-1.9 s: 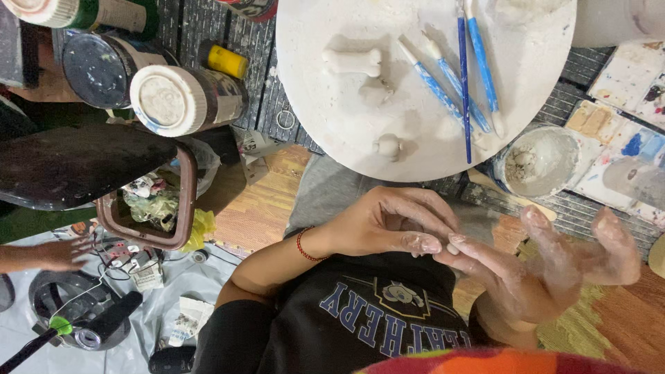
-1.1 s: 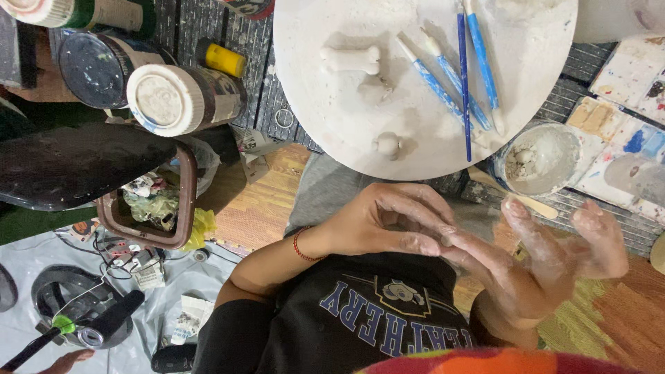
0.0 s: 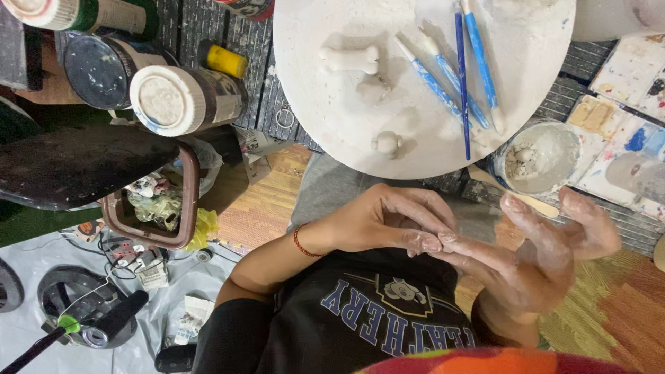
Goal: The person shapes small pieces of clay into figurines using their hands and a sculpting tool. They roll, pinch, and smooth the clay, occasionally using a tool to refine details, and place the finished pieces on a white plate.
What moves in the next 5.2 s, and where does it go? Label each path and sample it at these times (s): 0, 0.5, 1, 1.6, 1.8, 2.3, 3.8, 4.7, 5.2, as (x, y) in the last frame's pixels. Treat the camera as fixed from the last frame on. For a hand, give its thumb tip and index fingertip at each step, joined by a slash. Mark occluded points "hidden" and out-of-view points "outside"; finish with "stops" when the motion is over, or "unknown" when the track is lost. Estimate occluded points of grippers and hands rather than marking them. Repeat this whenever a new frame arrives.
small clay ball: (446, 246) (442, 249) (443, 248) (441, 245) (441, 244) (440, 238) (444, 244) (467, 231) (457, 219)
left hand: (428, 246)/(450, 235) (424, 245)/(444, 238) (423, 245)/(437, 237) (421, 245)/(441, 235) (422, 247)/(439, 235) (428, 246)/(439, 236) (420, 230)/(440, 229) (411, 216)/(432, 204) (416, 217)/(436, 212)
right hand: (439, 253)/(454, 240) (430, 266)/(448, 248) (433, 243)/(454, 238) (437, 260)/(452, 241) (436, 260)/(455, 241) (439, 259)/(455, 241) (434, 253)/(453, 244) (434, 233)/(477, 226) (437, 221)/(455, 209)

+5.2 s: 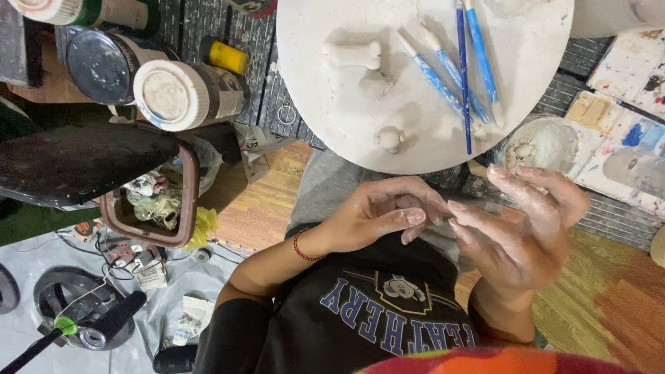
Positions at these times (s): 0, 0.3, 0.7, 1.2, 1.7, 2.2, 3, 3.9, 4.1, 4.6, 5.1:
small clay ball: (460, 219) (461, 233) (447, 230) (436, 230) (442, 232) (436, 214) hidden hidden hidden (408, 174) hidden
left hand: (420, 218)/(439, 213) (432, 227)/(458, 210) (431, 239)/(447, 224) (427, 238)/(441, 224) (411, 245)/(426, 216) (387, 210)/(379, 177) (371, 186)/(401, 150) (370, 188)/(402, 148) (372, 189)/(400, 147) (372, 182)/(399, 142) (377, 188)/(402, 146)
right hand: (441, 221)/(459, 209) (430, 243)/(470, 228) (428, 240)/(458, 225) (427, 248)/(448, 229) (426, 241)/(453, 224) (426, 215)/(450, 202) (401, 208)/(413, 191) (398, 192)/(413, 185) (397, 190)/(413, 182) (402, 179)/(418, 172) (404, 179)/(418, 172)

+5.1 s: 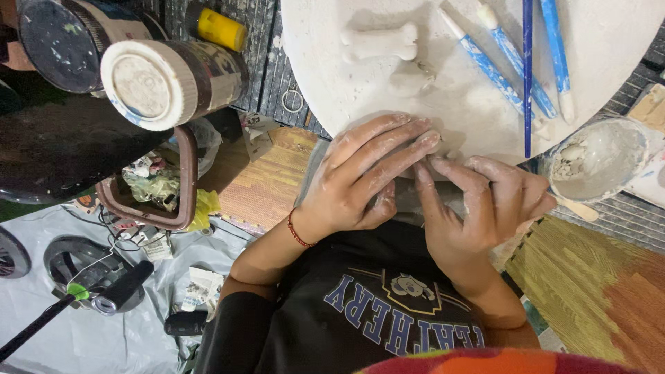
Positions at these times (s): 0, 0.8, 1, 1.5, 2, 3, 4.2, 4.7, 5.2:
small clay ball: hidden hidden hidden hidden hidden (431, 161) (447, 163) (439, 229) (438, 224)
left hand: (391, 184)/(426, 140) (390, 186)/(429, 141) (392, 188)/(427, 140) (389, 183)/(428, 140) (396, 185)/(429, 143) (400, 180)/(426, 144) (391, 179)/(419, 144) (426, 241)/(435, 228) (418, 231)/(435, 222)
right hand: (421, 173)/(439, 168) (419, 170)/(441, 170) (420, 170)/(441, 168) (423, 171)/(451, 167) (421, 173)/(449, 170) (420, 173)/(450, 170) (443, 173)/(463, 165) (429, 240)/(445, 226) (436, 237)/(457, 234)

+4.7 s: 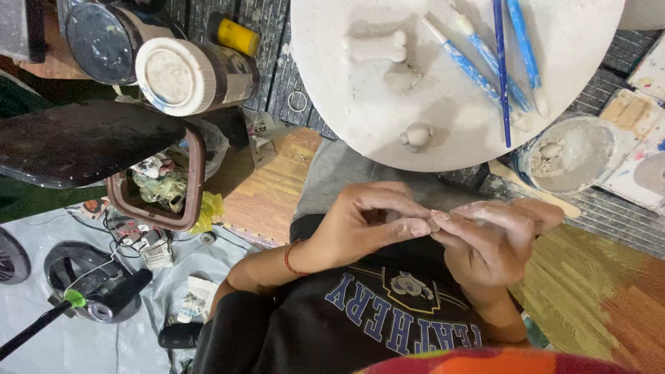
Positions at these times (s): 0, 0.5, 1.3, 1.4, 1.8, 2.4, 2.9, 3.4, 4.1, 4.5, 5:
small clay ball: (433, 222) (432, 219) (421, 204) (419, 203) (398, 185) hidden hidden hidden hidden hidden (314, 217)
left hand: (421, 232)/(430, 220) (414, 223)/(429, 217) (408, 213)/(418, 202) (405, 212)/(416, 199) (385, 199)/(391, 179) (345, 164)/(359, 143) (353, 187)/(361, 178) (295, 236)/(354, 188) (216, 156)/(281, 92) (220, 159)/(294, 98) (227, 170)/(301, 111)
right hand: (424, 234)/(439, 220) (431, 232)/(450, 228) (416, 219)/(428, 209) (415, 218)/(426, 207) (406, 192)/(422, 185) (433, 117)/(423, 91) (386, 192)/(383, 177) (340, 235)/(345, 222) (314, 286)/(298, 227) (339, 269)/(315, 208) (357, 264)/(339, 196)

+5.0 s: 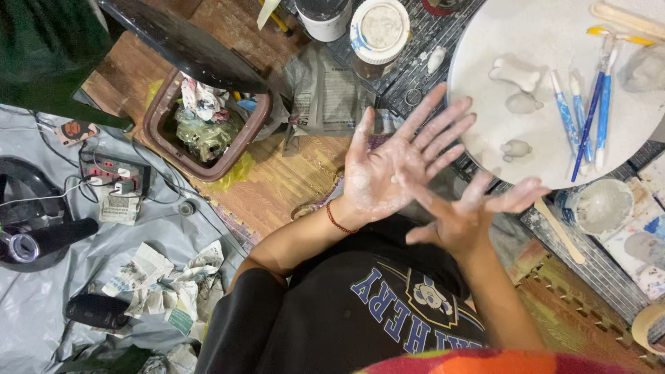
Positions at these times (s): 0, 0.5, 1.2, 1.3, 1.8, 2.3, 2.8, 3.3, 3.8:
small clay ball: (395, 179) (391, 191) (397, 180) (400, 181) (400, 188) (402, 180) (437, 197) (430, 199) (430, 206)
left hand: (365, 106)/(443, 88) (379, 108)/(450, 91) (380, 110)/(457, 91) (382, 110)/(460, 89) (373, 107)/(450, 87) (384, 112)/(455, 94) (408, 171)/(447, 177) (420, 207)/(434, 195) (421, 213)/(437, 204)
right hand: (398, 238)/(407, 175) (396, 251)/(403, 190) (432, 225)/(436, 185) (421, 213)/(432, 191) (403, 226)/(416, 182) (400, 205)/(415, 179) (435, 199)/(450, 198) (438, 204)/(447, 202) (437, 211)/(445, 202)

